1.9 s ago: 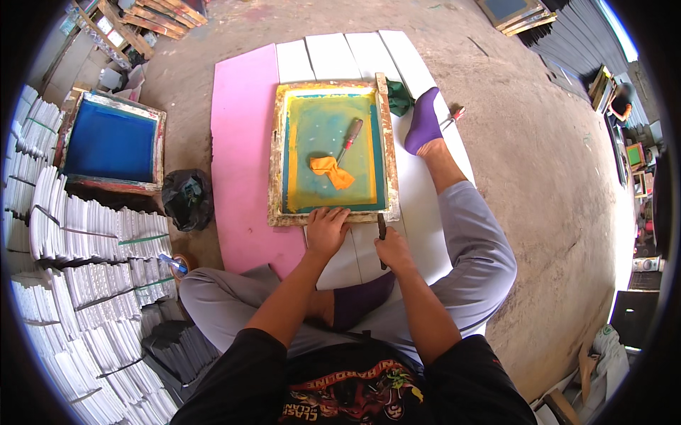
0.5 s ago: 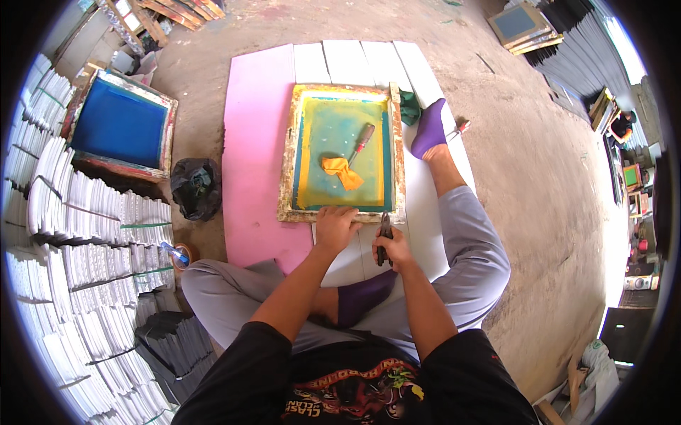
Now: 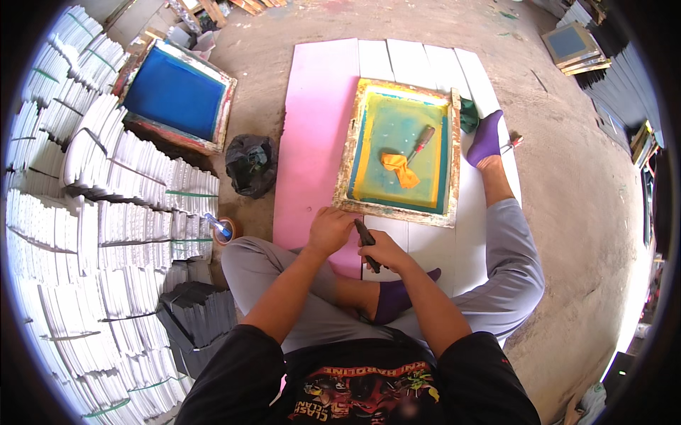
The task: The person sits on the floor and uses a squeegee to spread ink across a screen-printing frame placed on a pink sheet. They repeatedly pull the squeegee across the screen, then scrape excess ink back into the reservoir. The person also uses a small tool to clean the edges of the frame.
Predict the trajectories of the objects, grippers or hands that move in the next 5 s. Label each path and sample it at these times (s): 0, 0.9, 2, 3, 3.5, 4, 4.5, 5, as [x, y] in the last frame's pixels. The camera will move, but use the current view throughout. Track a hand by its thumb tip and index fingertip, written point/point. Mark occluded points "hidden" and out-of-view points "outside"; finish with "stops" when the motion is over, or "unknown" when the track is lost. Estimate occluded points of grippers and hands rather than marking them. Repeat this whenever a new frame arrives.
dark metal pliers: [366, 239] [429, 234] [429, 233] [342, 233] [420, 234] [423, 231] [424, 235] [368, 240]
left hand: [353, 223]/[352, 221] [382, 230]/[384, 214] [396, 231]/[400, 217] [311, 207]/[304, 213] [385, 228]/[387, 209] [391, 231]/[394, 212] [392, 229]/[393, 213] [355, 222]/[356, 220]
right hand: [360, 250]/[360, 246] [421, 241]/[428, 241] [424, 242]/[426, 239] [336, 238]/[336, 235] [412, 240]/[418, 239] [418, 239]/[423, 238] [415, 243]/[417, 240] [362, 250]/[363, 245]

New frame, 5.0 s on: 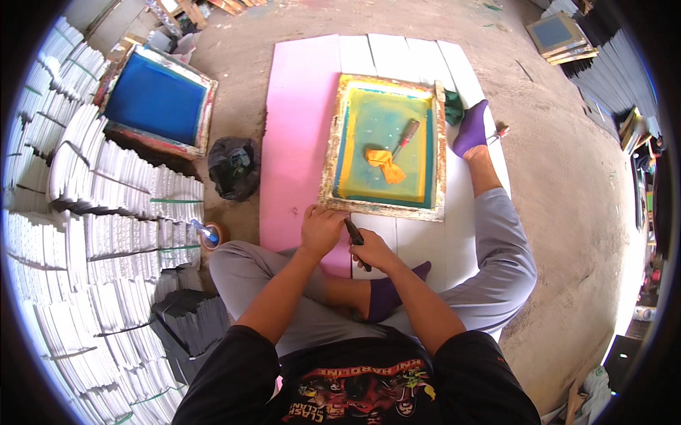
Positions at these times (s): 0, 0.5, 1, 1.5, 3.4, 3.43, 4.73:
dark metal pliers: [356, 238] [362, 234] [407, 228] [407, 227] [325, 231] [328, 232] [404, 225]
left hand: [342, 221]/[343, 218] [305, 221]/[297, 215] [364, 234]/[368, 210] [367, 234]/[368, 211] [301, 207]/[300, 212] [297, 206]/[296, 212] [363, 228]/[364, 210]
right hand: [351, 248]/[351, 243] [354, 240]/[359, 242] [401, 231]/[407, 235] [402, 232]/[409, 233] [318, 237]/[318, 237] [320, 236]/[320, 237] [402, 232]/[406, 231]

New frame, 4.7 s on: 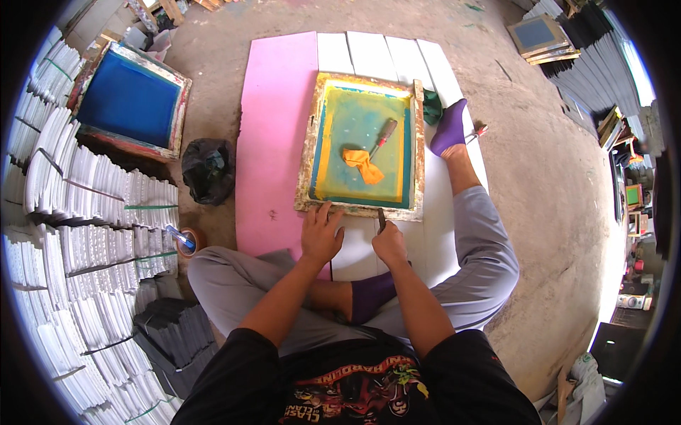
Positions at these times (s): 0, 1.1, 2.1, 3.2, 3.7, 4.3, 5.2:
dark metal pliers: [382, 224] [313, 238] [375, 223] [362, 232] [300, 234] [357, 230] [375, 221]
left hand: [341, 229]/[341, 211] [297, 223]/[295, 222] [318, 227]/[319, 210] [317, 224]/[316, 209] [287, 217]/[287, 216] [283, 221]/[273, 221] [333, 227]/[329, 219]
right hand: [381, 232]/[385, 230] [307, 249]/[309, 248] [369, 231]/[375, 231] [353, 243]/[354, 238] [296, 246]/[295, 242] [348, 238]/[353, 233] [375, 231]/[378, 229]

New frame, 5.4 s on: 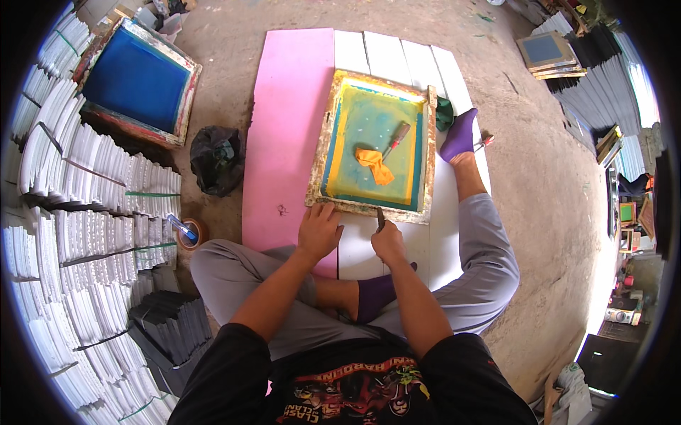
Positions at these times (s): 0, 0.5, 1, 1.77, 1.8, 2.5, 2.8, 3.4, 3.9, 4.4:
dark metal pliers: [381, 222] [377, 228] [314, 234] [393, 221] [393, 221] [398, 214] [390, 217] [378, 224] [309, 231] [299, 230]
left hand: [341, 227]/[338, 217] [337, 225]/[336, 215] [298, 217]/[297, 216] [314, 219]/[311, 204] [315, 221]/[312, 205] [321, 220]/[316, 204] [322, 224]/[316, 206] [313, 221]/[309, 206] [298, 210]/[297, 213] [286, 206]/[286, 212]
right hand: [381, 229]/[383, 229] [369, 237]/[369, 235] [307, 244]/[308, 242] [394, 229]/[399, 231] [394, 228]/[400, 230] [400, 221]/[402, 221] [398, 230]/[400, 231] [376, 235]/[379, 226] [308, 243]/[309, 238] [291, 237]/[294, 238]

